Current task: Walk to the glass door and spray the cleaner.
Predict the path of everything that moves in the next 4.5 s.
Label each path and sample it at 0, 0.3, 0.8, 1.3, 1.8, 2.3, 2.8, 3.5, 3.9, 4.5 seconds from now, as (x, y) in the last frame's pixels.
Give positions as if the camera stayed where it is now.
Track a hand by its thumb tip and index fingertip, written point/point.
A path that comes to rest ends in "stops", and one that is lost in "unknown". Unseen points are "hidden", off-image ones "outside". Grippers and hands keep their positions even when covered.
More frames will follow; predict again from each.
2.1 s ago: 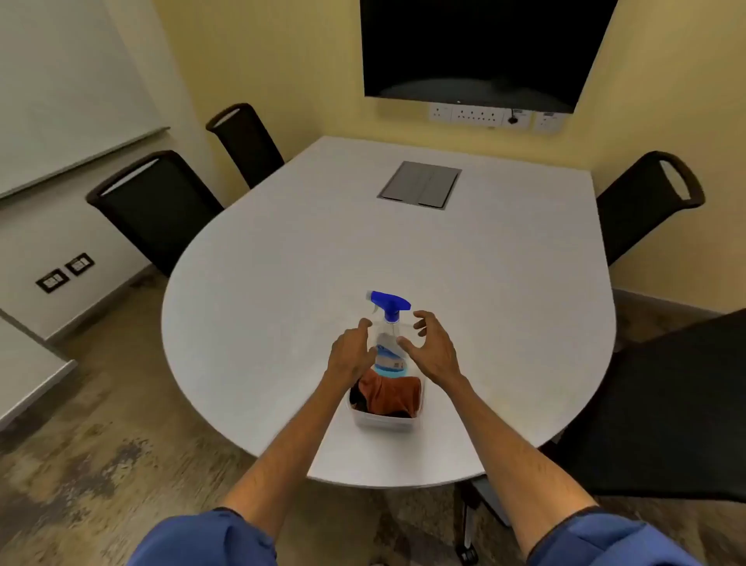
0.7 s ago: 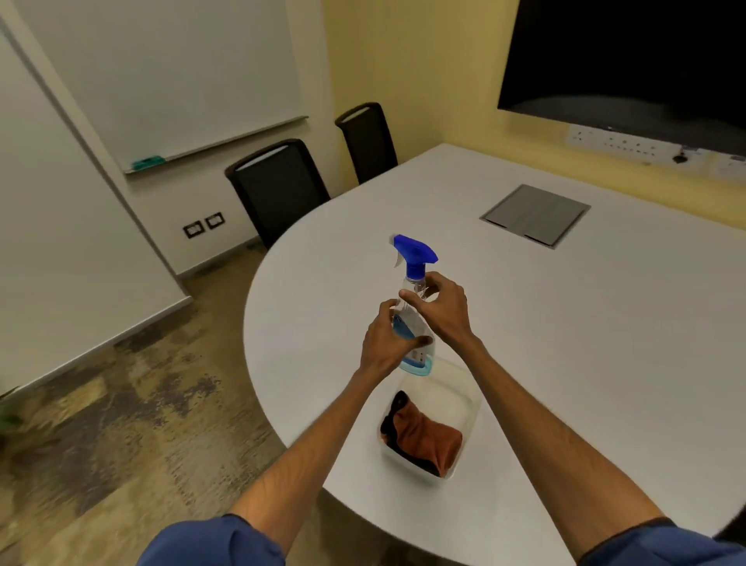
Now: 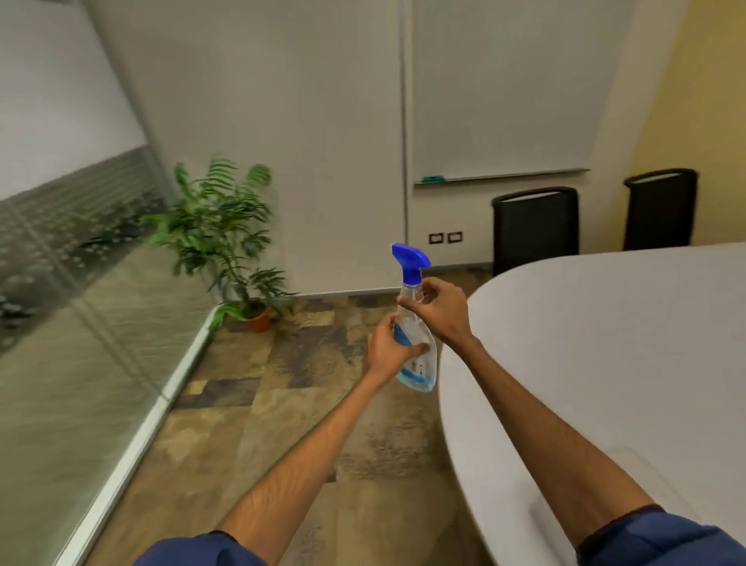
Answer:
clear spray bottle with blue trigger head: (414, 324) (278, 349) outside hidden hidden hidden hidden hidden hidden hidden
left hand: (431, 344)/(404, 319) (298, 375)/(264, 345) outside unknown
right hand: (398, 298)/(411, 296) (253, 323)/(270, 319) outside unknown

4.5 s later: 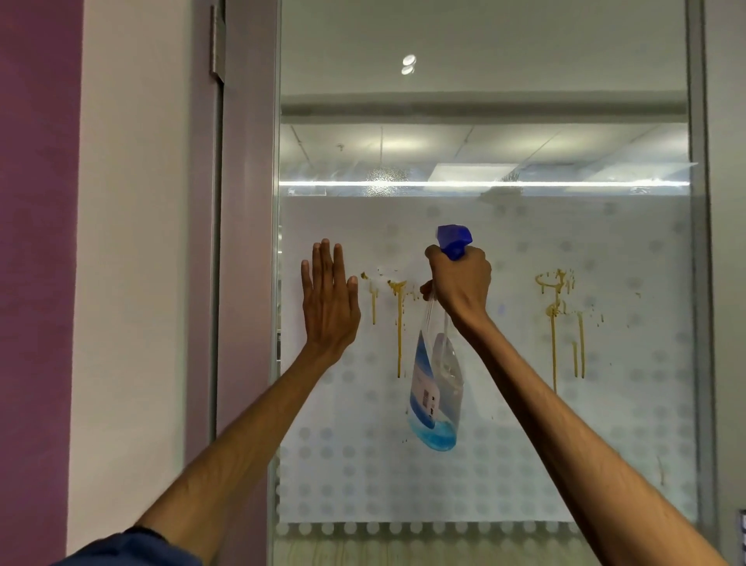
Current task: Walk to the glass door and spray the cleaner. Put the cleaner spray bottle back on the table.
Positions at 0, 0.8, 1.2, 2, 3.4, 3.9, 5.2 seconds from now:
clear spray bottle with blue trigger head: (441, 348) (559, 355) (576, 354) (648, 388) (680, 546) outside hidden
left hand: (349, 279)/(333, 248) (493, 284)/(475, 249) (499, 286)/(482, 253) (578, 309)/(550, 270) (604, 472)/(593, 457) outside unknown
right hand: (431, 252)/(438, 265) (556, 251)/(570, 261) (563, 260)/(569, 272) (638, 289)/(652, 296) (636, 430)/(646, 447) outside unknown

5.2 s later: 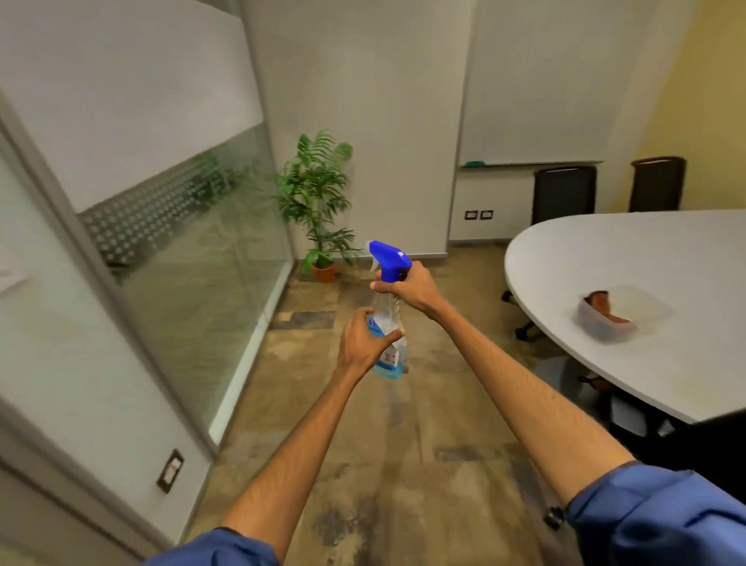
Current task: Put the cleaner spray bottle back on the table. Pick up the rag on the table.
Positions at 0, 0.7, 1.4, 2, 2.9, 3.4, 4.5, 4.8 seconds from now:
clear spray bottle with blue trigger head: (387, 315) (588, 304) (691, 307) (710, 325) (706, 333) stops
left hand: (403, 330)/(373, 314) (593, 305)/(579, 294) (690, 304)/(685, 293) (711, 319)/(707, 312) (708, 324)/(700, 320) (692, 314)/(702, 302) (614, 287)/(623, 284) (600, 295)/(607, 292)
right hand: (373, 288)/(382, 283) (584, 274)/(597, 272) (693, 280)/(714, 276) (713, 304)/(730, 301) (707, 307)/(737, 310) (719, 282)/outside (643, 289)/(653, 284) (626, 303)/(635, 303)

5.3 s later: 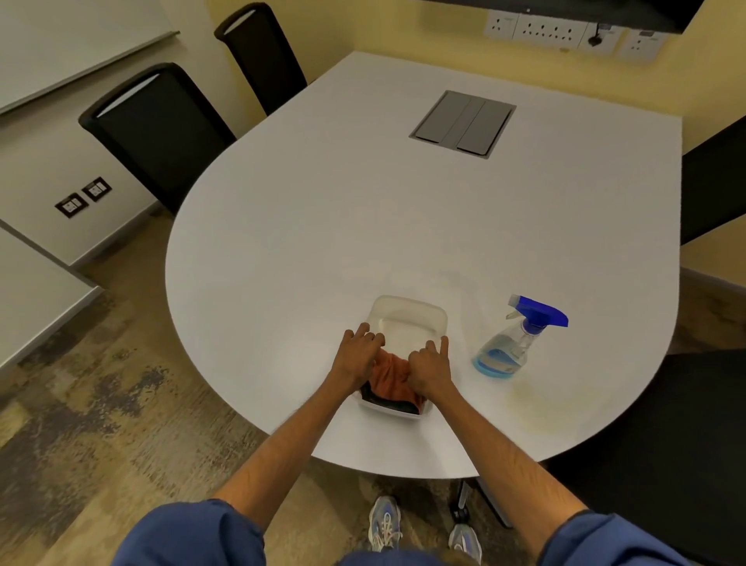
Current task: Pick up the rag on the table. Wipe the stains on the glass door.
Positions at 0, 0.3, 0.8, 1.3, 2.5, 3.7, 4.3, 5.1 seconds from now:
orange rag with black trim: (392, 382) (388, 357) (315, 356) outside hidden hidden hidden hidden
left hand: (370, 354)/(378, 337) (360, 345)/(365, 324) (252, 346)/(300, 346) (151, 565)/(187, 545) unknown
right hand: (412, 368)/(415, 369) (402, 327)/(417, 340) (357, 323)/(343, 313) (217, 470)/(184, 474) unknown

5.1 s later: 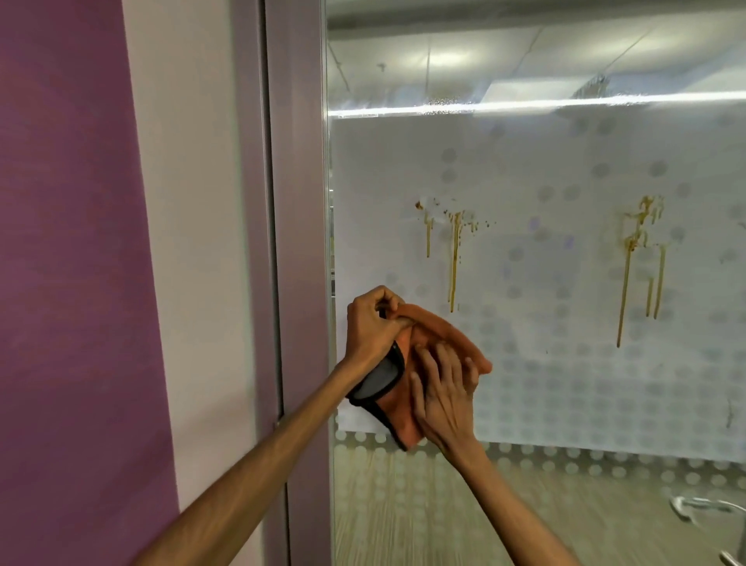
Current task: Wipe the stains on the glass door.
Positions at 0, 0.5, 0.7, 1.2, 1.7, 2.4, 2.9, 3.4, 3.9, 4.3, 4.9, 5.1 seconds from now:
orange rag with black trim: (416, 368) (426, 325) (425, 320) (426, 329) (453, 334) (457, 318) (480, 210) (466, 185) (464, 344) (466, 177) (452, 261) (453, 314)
left hand: (408, 318)/(396, 314) (388, 256)/(386, 245) (362, 245)/(368, 219) (349, 258)/(357, 229) (355, 261)/(352, 229) (356, 261)/(351, 230) (355, 262)/(349, 230) (354, 262)/(341, 231) (355, 263)/(340, 232) (355, 263)/(343, 232) (352, 265)/(342, 234) (362, 273)/(350, 241)
right hand: (417, 376)/(422, 346) (403, 332)/(418, 293) (398, 330)/(411, 289) (401, 327)/(409, 294) (437, 329)/(431, 293) (430, 310)/(432, 280) (440, 201)/(469, 157) (419, 179)/(435, 135) (441, 341)/(429, 308) (425, 165)/(437, 126) (418, 255)/(422, 216) (423, 309)/(426, 271)

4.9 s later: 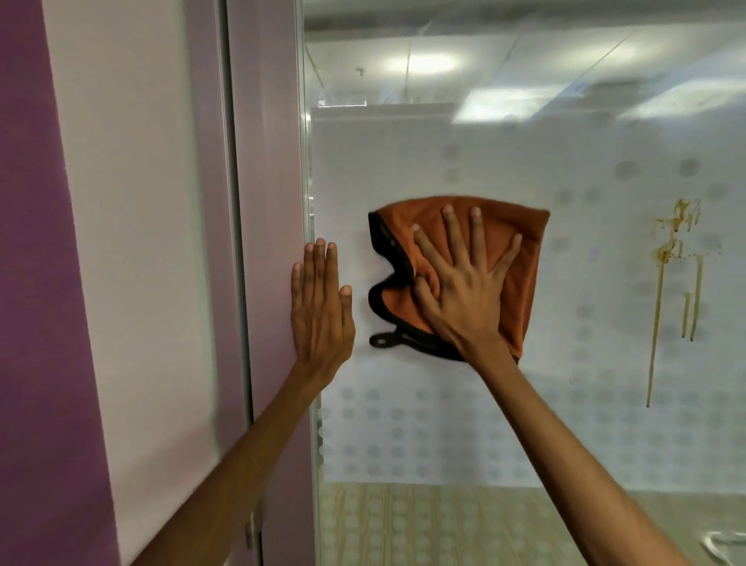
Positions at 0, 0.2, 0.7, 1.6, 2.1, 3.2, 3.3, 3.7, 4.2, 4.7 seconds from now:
orange rag with black trim: (458, 278) (461, 341) (480, 365) (677, 389) (741, 406) (654, 225) (634, 260) (620, 302) (602, 192) (614, 305)
left hand: (338, 284)/(324, 247) (350, 294)/(335, 256) (370, 332)/(353, 295) (529, 335)/(519, 296) (535, 338)/(520, 301) (495, 242)/(488, 201) (487, 250)/(481, 209) (474, 261)/(469, 221) (469, 264)/(460, 224) (472, 264)/(462, 226)
right hand: (418, 271)/(421, 224) (425, 335)/(427, 289) (450, 356)/(453, 311) (647, 380)/(638, 334) (698, 401)/(706, 350) (597, 217)/(606, 170) (582, 257)/(581, 213) (577, 309)/(551, 276) (558, 189)/(563, 140) (576, 298)/(576, 253)

